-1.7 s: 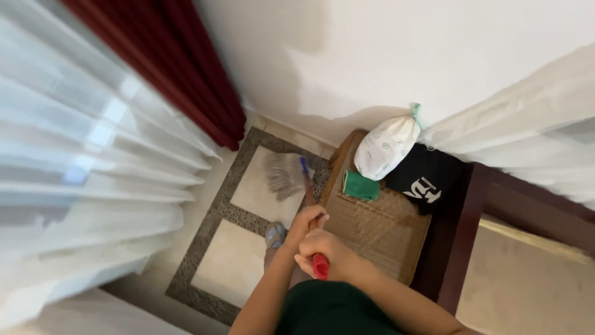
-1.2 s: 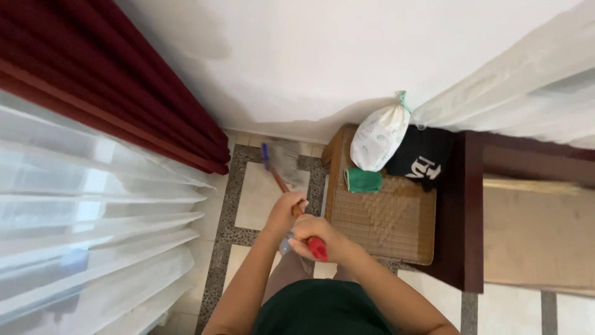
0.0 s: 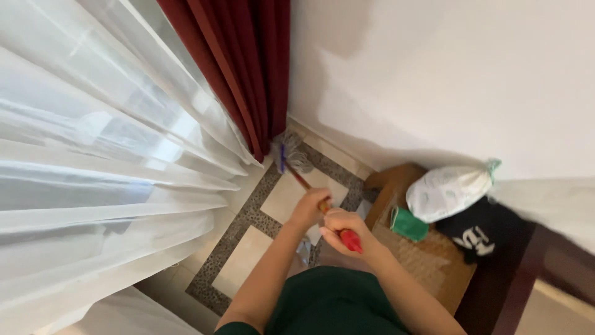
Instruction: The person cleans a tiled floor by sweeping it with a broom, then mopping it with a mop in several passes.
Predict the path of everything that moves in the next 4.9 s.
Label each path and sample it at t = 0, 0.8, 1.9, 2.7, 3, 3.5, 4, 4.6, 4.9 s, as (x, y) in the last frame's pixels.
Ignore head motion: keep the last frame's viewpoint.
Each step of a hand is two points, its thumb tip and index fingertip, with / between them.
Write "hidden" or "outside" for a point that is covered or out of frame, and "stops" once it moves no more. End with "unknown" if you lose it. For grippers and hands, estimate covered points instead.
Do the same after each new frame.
string mop with red-tipped handle: (305, 185) (305, 144) (280, 197) (244, 269) (265, 240) (243, 242) (249, 182) (256, 172) (246, 208)
left hand: (332, 205)/(326, 200) (334, 151)/(330, 149) (317, 187)/(310, 184) (281, 243)/(275, 244) (303, 229)/(296, 226) (269, 238)/(265, 236) (288, 172)/(281, 169) (276, 169)/(272, 165) (272, 177)/(268, 180)
right hand: (321, 231)/(339, 236) (342, 163)/(355, 161) (312, 216)/(326, 209) (284, 279)/(295, 272) (294, 277)/(310, 268) (260, 290)/(272, 277) (278, 188)/(293, 177) (280, 191)/(286, 176) (277, 184)/(284, 172)

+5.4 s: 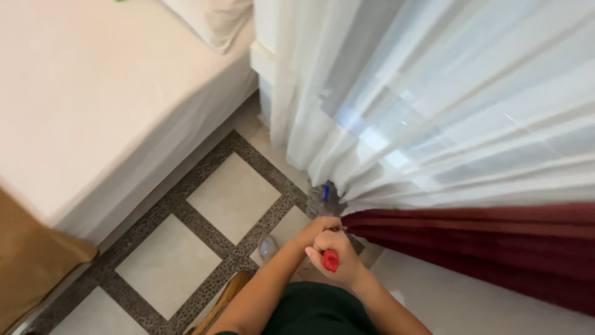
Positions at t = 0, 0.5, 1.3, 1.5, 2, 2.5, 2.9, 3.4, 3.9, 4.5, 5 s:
string mop with red-tipped handle: (327, 214) (227, 209) (229, 159) (237, 146) (268, 118) (264, 101) (208, 154) (222, 165) (193, 219) (228, 202) (237, 223)
left hand: (337, 234)/(339, 234) (265, 215)/(259, 217) (255, 177)/(252, 177) (266, 164)/(262, 162) (287, 146)/(285, 145) (288, 122)/(284, 124) (236, 161)/(234, 164) (258, 165)/(255, 168) (233, 216)/(230, 219) (270, 201)/(263, 200) (254, 215)/(261, 219)
right hand: (308, 251)/(323, 257) (256, 238)/(270, 239) (241, 196)/(255, 192) (263, 169)/(276, 167) (273, 150)/(284, 144) (272, 138)/(285, 133) (234, 176)/(244, 165) (246, 192)/(260, 183) (213, 263)/(223, 250) (251, 232)/(264, 229) (258, 266)/(268, 255)

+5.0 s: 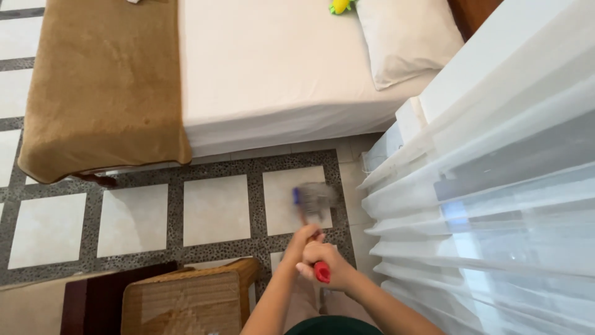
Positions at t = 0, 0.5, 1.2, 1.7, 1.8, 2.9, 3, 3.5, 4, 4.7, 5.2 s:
string mop with red-tipped handle: (304, 221) (328, 270) (315, 330) outside outside (361, 221) (360, 215) (311, 192) (331, 157) (293, 124) (295, 105)
left hand: (316, 227)/(318, 234) (359, 274)/(355, 273) (340, 330)/(336, 332) outside outside (370, 242)/(371, 237) (369, 236)/(365, 232) (334, 209)/(333, 205) (342, 182)/(339, 181) (314, 150)/(311, 150) (306, 133)/(304, 134)
right hand: (301, 267)/(315, 266) (357, 325)/(372, 329) outside outside outside (345, 266)/(362, 267) (335, 261)/(350, 262) (341, 219)/(351, 221) (304, 180)/(315, 182) (289, 143)/(300, 147) (285, 114)/(299, 119)

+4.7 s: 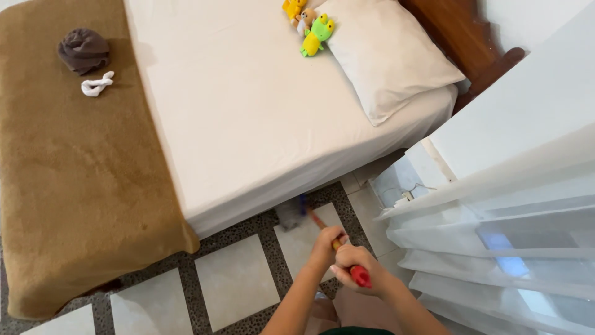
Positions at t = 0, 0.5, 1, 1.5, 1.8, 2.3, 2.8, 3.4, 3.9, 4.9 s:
string mop with red-tipped handle: (321, 224) (314, 199) (376, 163) (356, 168) (370, 142) (347, 151) (345, 228) (276, 223) (244, 293) (172, 334)
left hand: (345, 237)/(342, 238) (328, 214)/(326, 215) (388, 189)/(388, 186) (359, 203)/(359, 200) (370, 176)/(371, 176) (345, 188)/(347, 185) (342, 262)/(343, 260) (282, 249)/(284, 246) (239, 310)/(245, 309) outside
right hand: (333, 269)/(348, 272) (319, 235)/(335, 236) (379, 191)/(394, 195) (343, 186)/(354, 194) (357, 148)/(361, 158) (339, 160)/(338, 168) (311, 236)/(312, 253) (231, 250)/(237, 266) (180, 281)/(177, 299) (93, 324)/outside

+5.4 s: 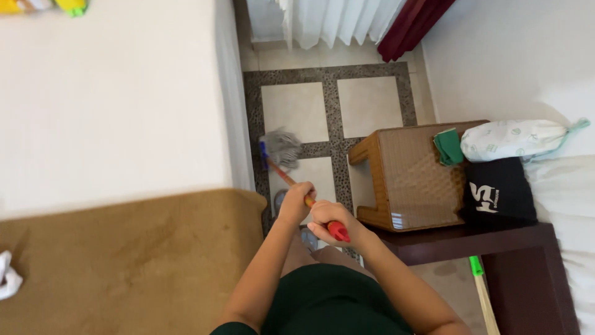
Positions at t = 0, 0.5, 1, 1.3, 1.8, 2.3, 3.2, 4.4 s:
string mop with red-tipped handle: (289, 181) (345, 211) (290, 250) (300, 277) (316, 311) outside outside outside
left hand: (314, 194)/(311, 194) (367, 221)/(363, 220) (319, 252)/(315, 249) (337, 280)/(334, 273) (340, 312)/(340, 307) outside/(336, 334) outside outside
right hand: (311, 227)/(324, 228) (351, 258)/(367, 265) (315, 300)/(329, 302) outside outside outside outside outside

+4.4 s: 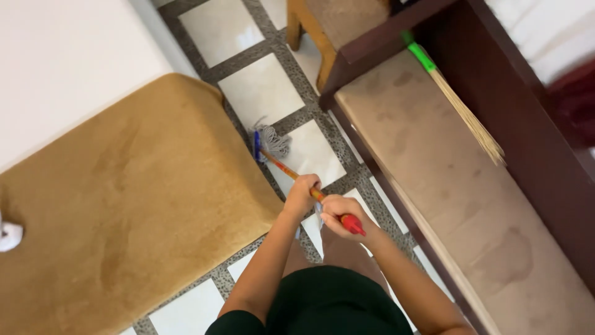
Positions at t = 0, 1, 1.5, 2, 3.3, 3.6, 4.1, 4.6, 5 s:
string mop with red-tipped handle: (292, 175) (299, 222) (363, 314) outside outside outside outside outside outside
left hand: (317, 192)/(315, 188) (320, 237)/(318, 234) (365, 328)/(363, 326) outside outside outside outside outside outside
right hand: (323, 214)/(334, 219) (324, 275)/(329, 283) outside outside outside outside outside outside outside

